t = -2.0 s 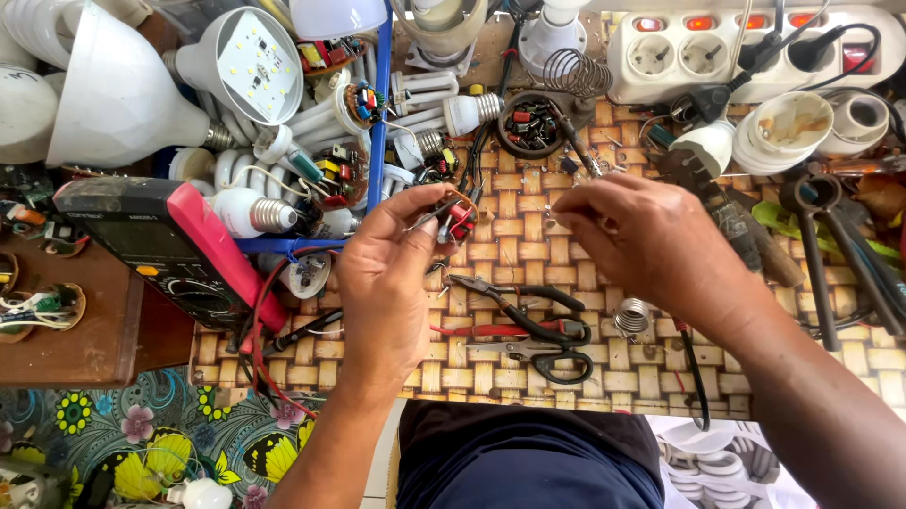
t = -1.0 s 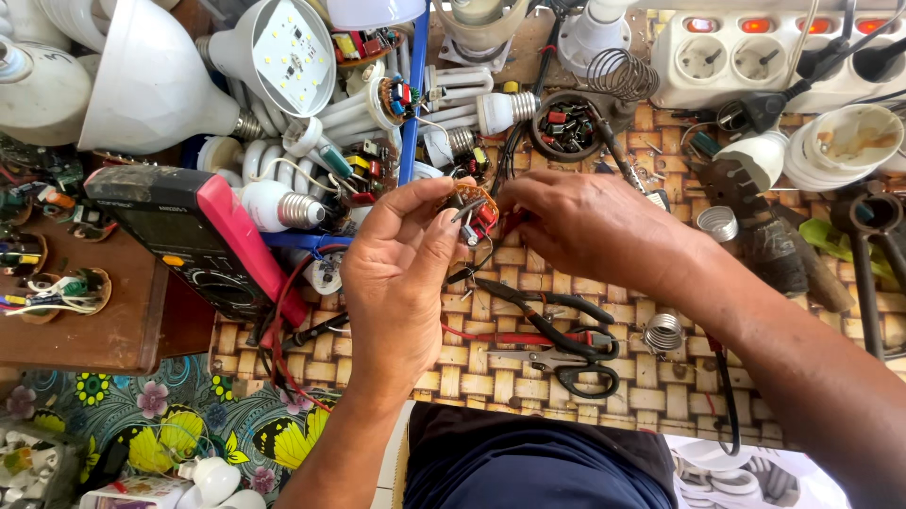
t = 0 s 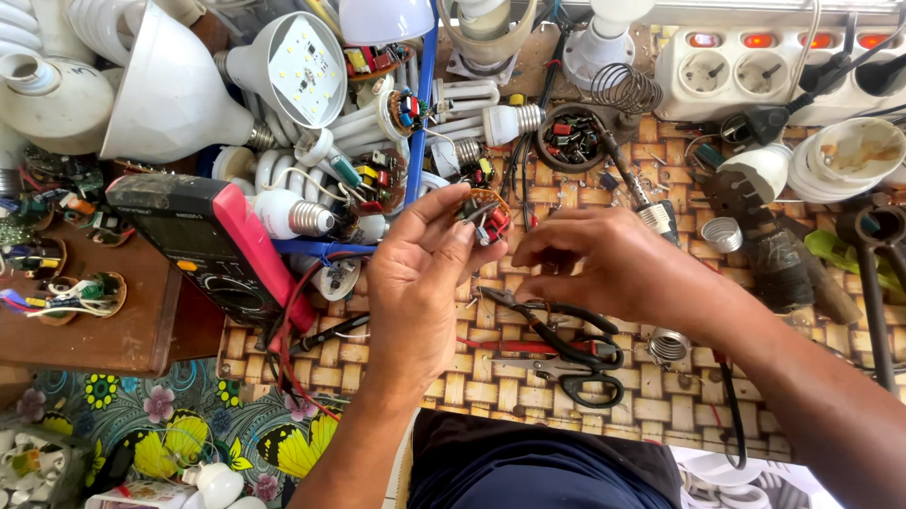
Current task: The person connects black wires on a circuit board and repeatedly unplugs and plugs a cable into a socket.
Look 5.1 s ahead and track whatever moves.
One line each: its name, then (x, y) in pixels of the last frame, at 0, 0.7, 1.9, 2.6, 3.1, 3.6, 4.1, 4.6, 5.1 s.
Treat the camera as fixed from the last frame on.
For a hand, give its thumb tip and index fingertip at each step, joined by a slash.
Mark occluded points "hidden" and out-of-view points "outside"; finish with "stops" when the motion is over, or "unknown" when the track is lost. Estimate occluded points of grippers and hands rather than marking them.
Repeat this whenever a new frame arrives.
small round circuit board: (484, 218) (529, 219) (519, 225) (503, 221) (499, 221) (504, 223) (489, 218) (479, 219) (485, 179)
black alligator clip lead: hidden (560, 204) (558, 199) (551, 198) (536, 222) (537, 220) (524, 215) (518, 208) (520, 168)
red alligator clip lead: (534, 221) (534, 221) (534, 221) (534, 221) (534, 221) (534, 221) (534, 221) (544, 221) (555, 221)
left hand: (468, 225)/(466, 191) (508, 226)/(504, 210) (512, 247)/(496, 204) (482, 232)/(485, 199) (477, 230)/(475, 206) (487, 235)/(482, 209) (473, 230)/(458, 210) (454, 222)/(462, 197) (470, 183)/(462, 169)
right hand: (518, 299)/(518, 266) (549, 225)/(549, 214) (549, 223)/(540, 214) (546, 221)/(552, 188) (541, 236)/(539, 213) (553, 230)/(543, 209) (600, 174)/(599, 168) (560, 250)/(522, 229) (549, 235)/(539, 229)

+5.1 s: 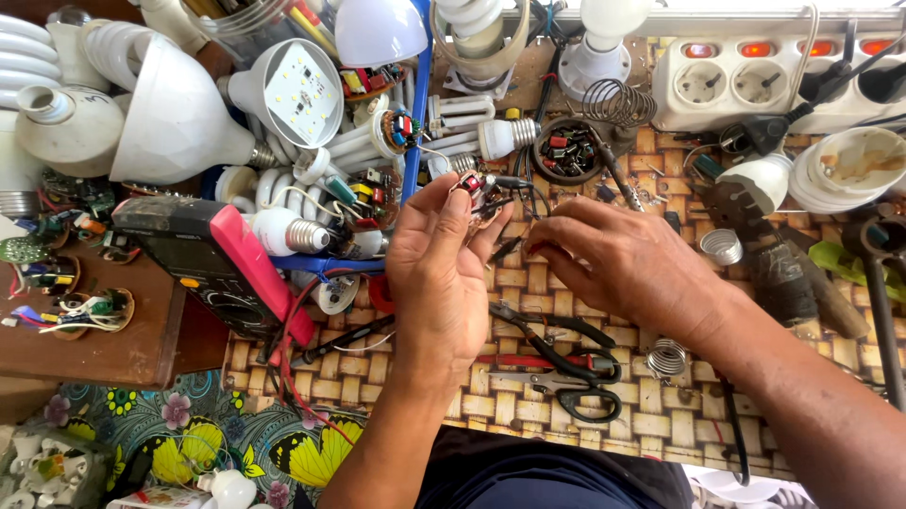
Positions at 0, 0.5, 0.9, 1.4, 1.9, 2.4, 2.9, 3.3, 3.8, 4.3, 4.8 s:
small round circuit board: (476, 194) (488, 195) (493, 195) (497, 192) (497, 191) (502, 194) (506, 199) (501, 206) (503, 207) stops
black alligator clip lead: (510, 182) (522, 180) (519, 177) (517, 162) (512, 161) (517, 164) (515, 172) (517, 190) (520, 175) (525, 171) (527, 183)
red alligator clip lead: (540, 243) (545, 239) (536, 233) (541, 217) (532, 214) (530, 217) (530, 220) (533, 222) (537, 224) (541, 218) (536, 227)
left hand: (460, 199)/(453, 184) (459, 201)/(467, 179) (467, 205)/(468, 182) (480, 204)/(474, 188) (482, 203)/(474, 180) (487, 205)/(481, 180) (487, 206)/(479, 182) (473, 209)/(477, 188) (469, 221)/(483, 185) (487, 220)/(486, 180) (517, 229)/(495, 182)
right hand: (543, 248)/(533, 242) (537, 244)/(534, 233) (544, 241)/(537, 230) (539, 228)/(543, 214) (544, 220)/(534, 204) (547, 221)/(535, 207) (540, 229)/(537, 213) (555, 248)/(537, 218) (542, 232)/(541, 215) (548, 231)/(568, 186) (564, 217)/(564, 204)

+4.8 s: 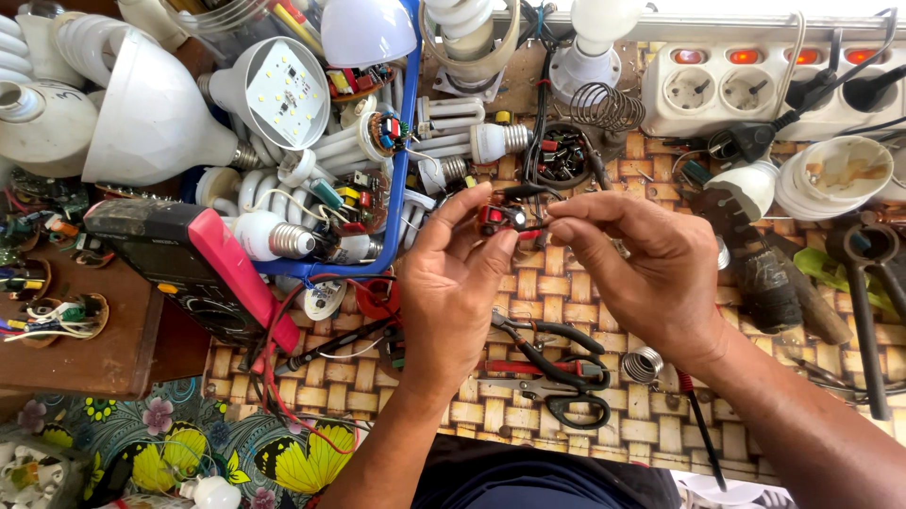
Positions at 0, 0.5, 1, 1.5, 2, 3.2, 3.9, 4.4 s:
small round circuit board: (501, 219) (463, 203) (451, 195) (459, 197) (454, 194) (474, 205) (486, 208) (491, 212)
black alligator clip lead: (521, 191) (480, 174) (464, 167) (470, 169) (464, 165) (475, 167) (488, 175) (494, 178)
red alligator clip lead: (529, 235) (496, 219) (488, 211) (492, 214) (494, 204) (505, 211) (523, 215) (528, 219)
black test wire: hidden (500, 241) (499, 232) (491, 241) (513, 230) (536, 213) (545, 202) (550, 208)
left hand: (510, 237)/(488, 189) (460, 220)/(447, 185) (445, 216)/(433, 185) (449, 217)/(439, 184) (456, 216)/(439, 185) (483, 222)/(460, 189) (492, 225)/(474, 197) (496, 231)/(481, 201)
right hand: (558, 225)/(558, 212) (530, 245)/(502, 232) (520, 237)/(521, 205) (502, 227)/(501, 235) (553, 236)/(536, 200) (543, 215)/(526, 196) (556, 206)/(549, 199) (559, 204)/(551, 203)

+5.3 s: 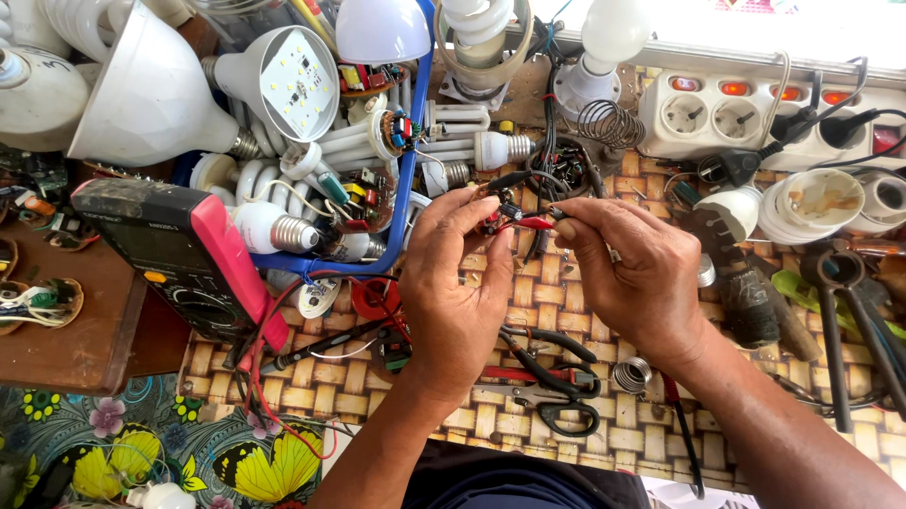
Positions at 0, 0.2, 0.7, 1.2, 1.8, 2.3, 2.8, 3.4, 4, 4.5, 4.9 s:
black alligator clip lead: (507, 181) (508, 182) (505, 181) (511, 188) (532, 202) hidden hidden hidden hidden hidden hidden
red alligator clip lead: (535, 223) (536, 223) (531, 222) (530, 230) (535, 222) (540, 216) (595, 196) hidden hidden hidden hidden
black power plug with cable: (735, 167) (735, 167) (735, 167) (735, 167) (735, 167) (735, 167) (735, 167) (739, 149) (780, 109) hidden hidden
left hand: (503, 231)/(493, 203) (504, 232)/(493, 204) (503, 230)/(490, 202) (516, 236)/(507, 204) (535, 247)/(533, 215) (540, 242)/(541, 236) (590, 211)/(599, 211) (653, 196)/(656, 197) (660, 197)/(663, 199) (655, 202)/(656, 200) (649, 202)/(651, 200)
right hand: (563, 210)/(558, 210) (565, 211)/(557, 212) (562, 211)/(555, 207) (548, 224)/(543, 205) (550, 227)/(554, 229) (552, 234)/(555, 232) (781, 138)/(781, 137) (751, 135)/(750, 132) (794, 84)/(804, 63) (741, 98)/(737, 95) (732, 106)/(728, 100)

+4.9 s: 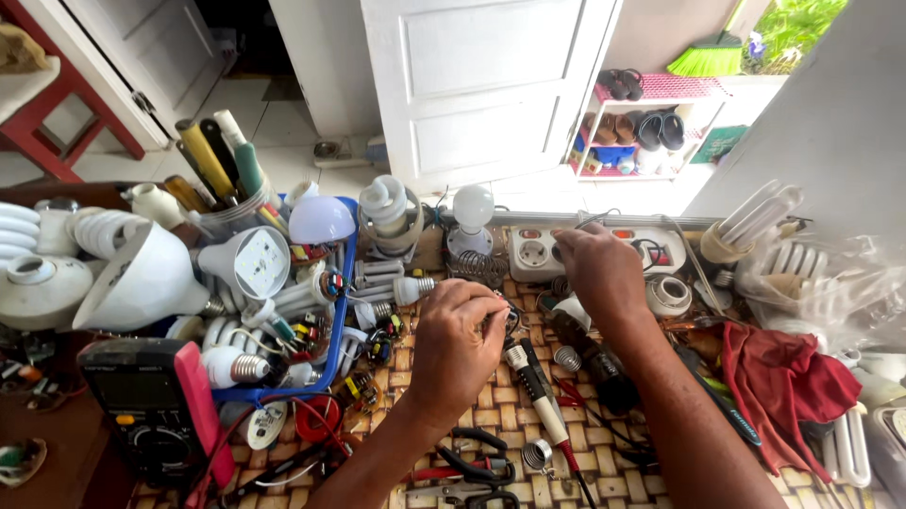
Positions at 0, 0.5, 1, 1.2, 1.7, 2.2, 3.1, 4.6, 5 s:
small round circuit board: hidden hidden (409, 292) (398, 293) (391, 292) (374, 287) (389, 289) (376, 296) (398, 305)
black alligator clip lead: hidden hidden (437, 285) (424, 282) (414, 282) (393, 271) (403, 271) (382, 270) (403, 282)
red alligator clip lead: hidden hidden (433, 322) (426, 318) (416, 318) (410, 306) (421, 306) (405, 302) (425, 315)
black test wire: hidden hidden (428, 347) (428, 347) (443, 323) (454, 320) (466, 290) (480, 301) (461, 299)
left hand: (505, 311)/(506, 310) (502, 305)/(500, 306) (414, 303)/(413, 299) (395, 301)/(397, 300) (387, 296)/(385, 295) (371, 289)/(371, 289) (387, 299)/(386, 295) (360, 299)/(364, 304) (370, 314)/(392, 312)
right hand: (557, 246)/(556, 243) (561, 246)/(568, 252) (517, 304)/(513, 298) (470, 335)/(464, 329) (443, 358)/(446, 355) (474, 331)/(463, 329) (478, 294)/(474, 292) (495, 304)/(495, 298) (478, 305)/(469, 299)

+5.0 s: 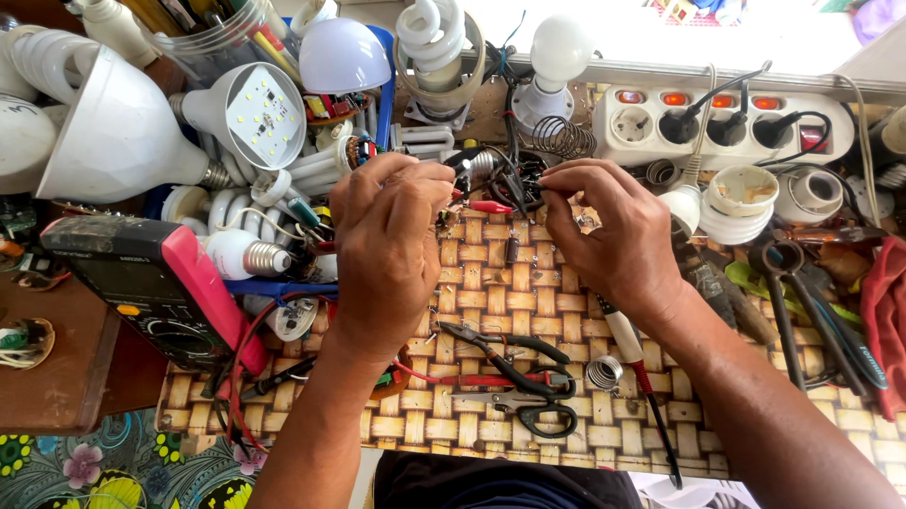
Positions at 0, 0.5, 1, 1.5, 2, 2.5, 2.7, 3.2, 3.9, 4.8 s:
black alligator clip lead: (462, 157) (479, 163) (481, 195) (481, 192) (484, 192) (482, 195) (484, 197) (472, 180) (482, 191) hidden
red alligator clip lead: (490, 206) (504, 214) (514, 225) (514, 223) (514, 229) (510, 230) (511, 231) (498, 223) (493, 226) hidden
black test wire: (537, 185) (530, 192) (529, 199) (526, 192) (528, 199) (527, 200) (527, 201) (518, 202) hidden hidden
left hand: (413, 200)/(445, 201) (450, 205)/(463, 211) (470, 206)/(468, 218) (455, 210)/(467, 215) (472, 208)/(474, 214) (465, 216)/(479, 208) (466, 215)/(477, 216) (463, 202)/(461, 206) (469, 200)/(466, 199) (481, 204)/(472, 199)
right hand: (557, 194)/(547, 186) (552, 196)/(544, 192) (550, 202)/(545, 195) (550, 193)/(543, 189) (551, 203)/(544, 197) (550, 209)/(545, 200) (551, 210)/(546, 201) (547, 233)/(547, 223) (501, 217)/(501, 201) (488, 209)/(494, 206)

